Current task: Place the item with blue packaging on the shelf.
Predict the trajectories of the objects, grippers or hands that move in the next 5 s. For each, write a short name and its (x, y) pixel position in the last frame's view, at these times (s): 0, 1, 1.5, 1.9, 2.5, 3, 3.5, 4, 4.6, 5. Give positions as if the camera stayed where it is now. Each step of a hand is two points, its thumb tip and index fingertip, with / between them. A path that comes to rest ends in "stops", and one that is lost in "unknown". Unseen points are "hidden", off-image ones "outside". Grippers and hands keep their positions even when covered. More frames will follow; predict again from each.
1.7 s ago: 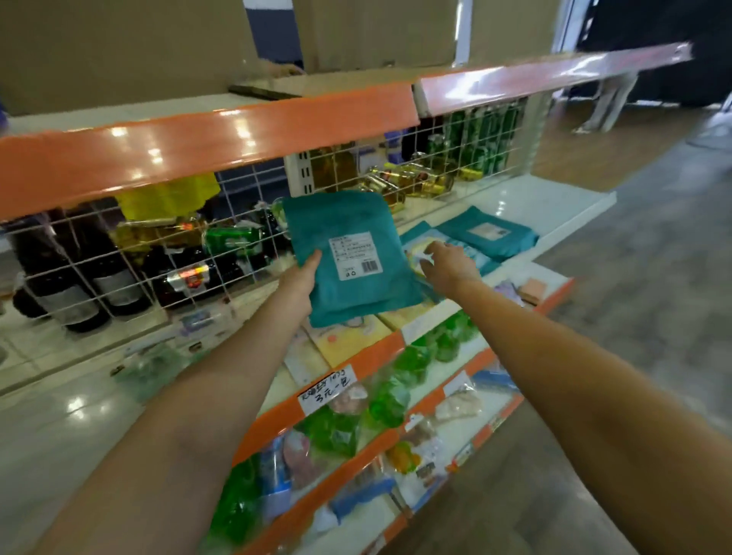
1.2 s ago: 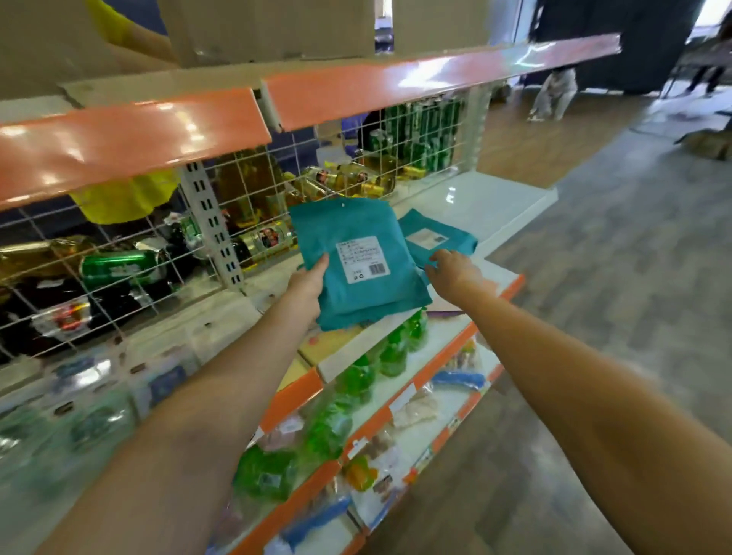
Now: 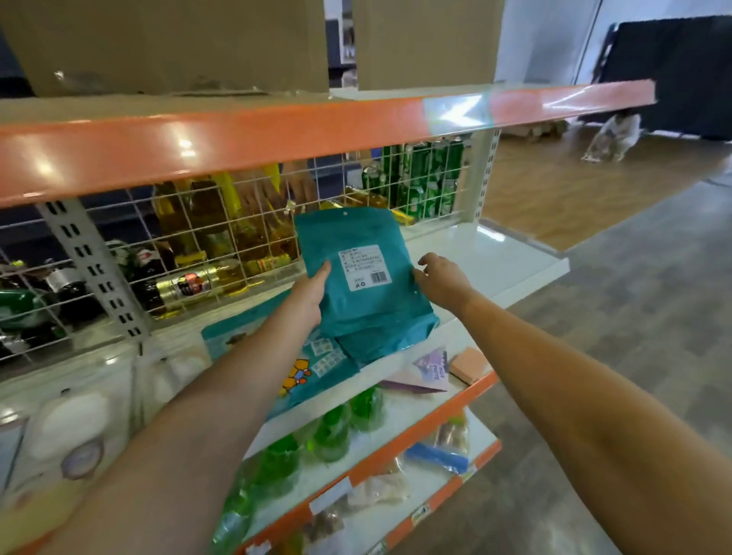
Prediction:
teal-blue cartoon pouch: (360, 269) (355, 285) (339, 275) (348, 286) (365, 244) (386, 250) (388, 261) (376, 280) (373, 304) (370, 309)
left hand: (334, 257)/(337, 269) (326, 277)/(333, 291) (321, 263)/(323, 279) (330, 269)/(327, 280) (323, 258)/(345, 270) (349, 275)/(347, 287) (356, 271)/(361, 276) (350, 287)/(350, 293) (348, 307)/(346, 311) (340, 308)/(327, 315)
right hand: (414, 266)/(422, 261) (392, 276)/(393, 284) (377, 286)/(384, 260) (374, 312)/(362, 277) (406, 259)/(402, 253) (409, 272)/(405, 265) (414, 276)/(411, 272) (449, 268)/(448, 271) (421, 279)/(417, 274) (414, 282)/(410, 278)

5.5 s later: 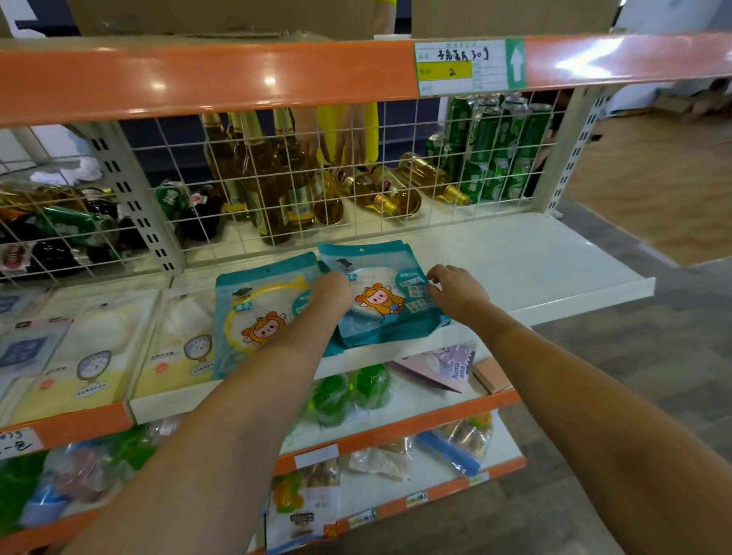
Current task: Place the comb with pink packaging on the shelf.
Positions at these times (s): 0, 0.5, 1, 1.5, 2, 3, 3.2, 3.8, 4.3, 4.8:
left hand: (336, 292)/(331, 289) (339, 280)/(335, 271) (253, 304)/(248, 291) (36, 352)/(25, 326) outside outside outside outside outside outside
right hand: (427, 280)/(428, 273) (410, 264)/(411, 253) (291, 290)/(293, 269) (79, 333)/(92, 300) outside outside outside outside outside outside

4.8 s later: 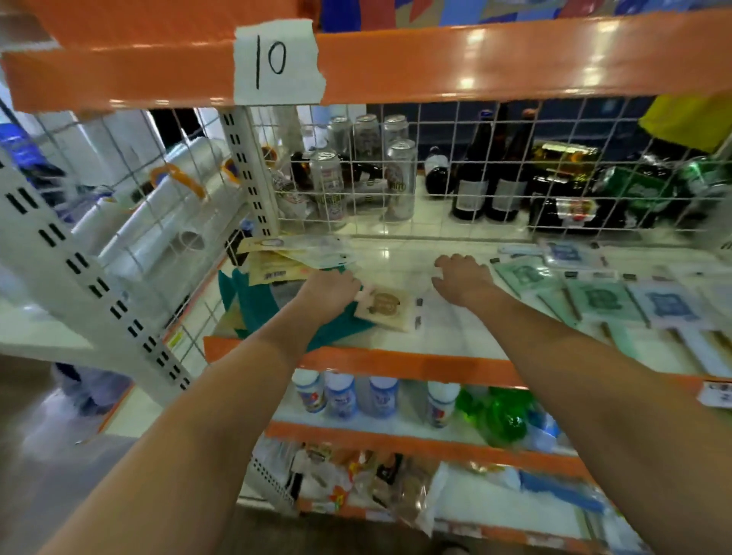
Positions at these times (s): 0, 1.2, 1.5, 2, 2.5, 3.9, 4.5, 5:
comb in pale pink packaging: (383, 304) (490, 247) (541, 259) (651, 269) (671, 261) outside (709, 305) (683, 306)
left hand: (336, 292)/(350, 280) (493, 285)/(500, 285) (550, 297)/(556, 294) (660, 309)/(661, 306) (664, 299)/(663, 299) (693, 280)/(655, 271) (618, 294)/(592, 288) (605, 294)/(582, 286)
right hand: (436, 274)/(439, 259) (536, 293)/(544, 275) (608, 311)/(617, 293) outside (729, 288)/(729, 272) (728, 256)/(709, 252) (694, 302)/(712, 298) (688, 299)/(695, 289)

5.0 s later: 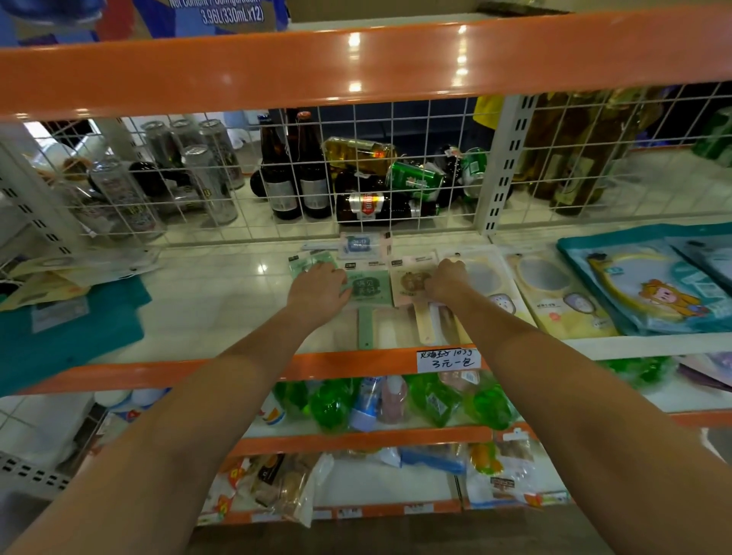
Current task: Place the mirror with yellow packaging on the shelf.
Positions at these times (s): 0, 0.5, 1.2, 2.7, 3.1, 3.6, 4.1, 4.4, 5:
mirror in yellow packaging: (43, 291) (43, 291) (43, 291) (43, 291) (43, 291) (54, 288) (44, 292) (27, 279) (118, 266)
left hand: (351, 282)/(343, 276) (330, 290)/(324, 277) (182, 306)/(176, 288) (63, 307)/(53, 288) (52, 302)/(56, 285) (49, 298)/(58, 287) (27, 297)/(28, 295) outside/(4, 266) (23, 244)/(39, 223)
right hand: (431, 279)/(445, 268) (388, 272)/(389, 252) (222, 288)/(221, 263) (122, 286)/(122, 273) (132, 270)/(135, 261) (129, 284)/(136, 268) (133, 291)/(140, 269) (144, 295)/(146, 274) (205, 294)/(213, 270)

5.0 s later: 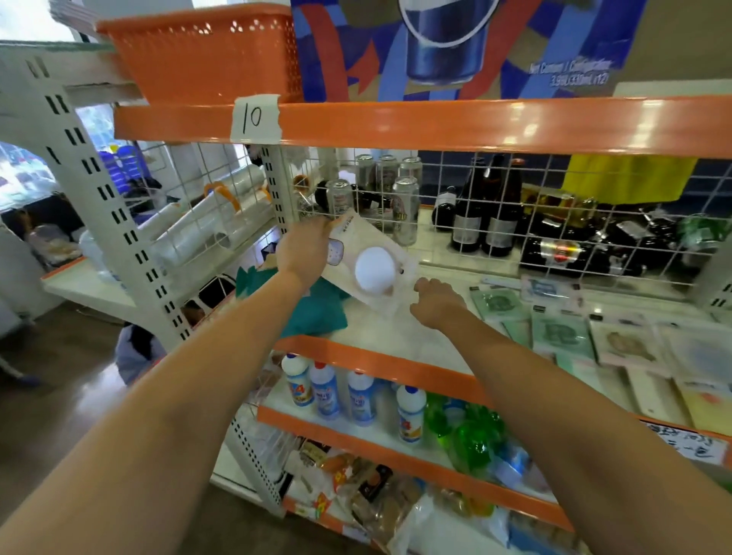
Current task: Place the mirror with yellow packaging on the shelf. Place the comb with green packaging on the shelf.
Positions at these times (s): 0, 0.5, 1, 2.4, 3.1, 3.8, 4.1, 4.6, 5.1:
mirror in yellow packaging: (366, 263) (407, 251) (409, 260) (672, 357) outside outside outside outside outside
left hand: (315, 233)/(323, 220) (360, 252)/(365, 258) (377, 262)/(381, 261) (600, 313)/(589, 313) outside/(728, 348) outside/(726, 324) outside/(721, 321) outside/(720, 334) outside/(731, 347)
right hand: (416, 302)/(420, 283) (432, 297)/(450, 287) (426, 267)/(429, 271) (715, 351)/(718, 352) outside outside outside outside outside

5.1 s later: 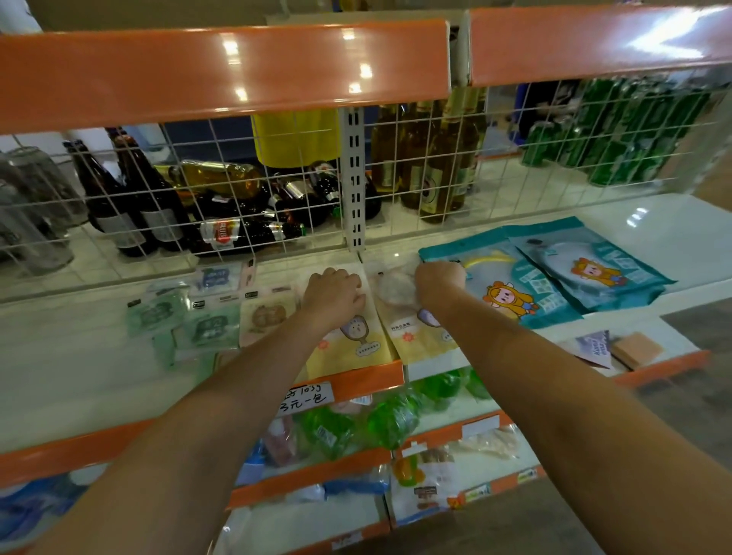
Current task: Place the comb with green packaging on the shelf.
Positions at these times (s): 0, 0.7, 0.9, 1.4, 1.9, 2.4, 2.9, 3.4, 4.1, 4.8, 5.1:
comb in green packaging: (158, 314) (158, 314) (158, 314) (158, 314) (158, 314) (158, 314) (149, 313) (137, 319) (98, 309) (137, 277) (171, 268)
left hand: (361, 288)/(353, 283) (323, 298)/(312, 280) (292, 298)/(285, 281) (187, 302)/(187, 281) (136, 339)/(131, 319) (123, 338)/(116, 323) (97, 338)/(99, 318) (77, 346)/(81, 330) (79, 332)/(88, 317) (109, 291)/(129, 289) (146, 280)/(162, 279)
right hand: (435, 293)/(431, 283) (370, 286)/(370, 271) (330, 283)/(337, 268) (230, 288)/(240, 269) (175, 320)/(184, 300) (153, 322)/(166, 299) (124, 334)/(172, 295) (104, 339)/(162, 307) (52, 330)/(122, 294) (92, 304)/(157, 270) (136, 298)/(191, 256)

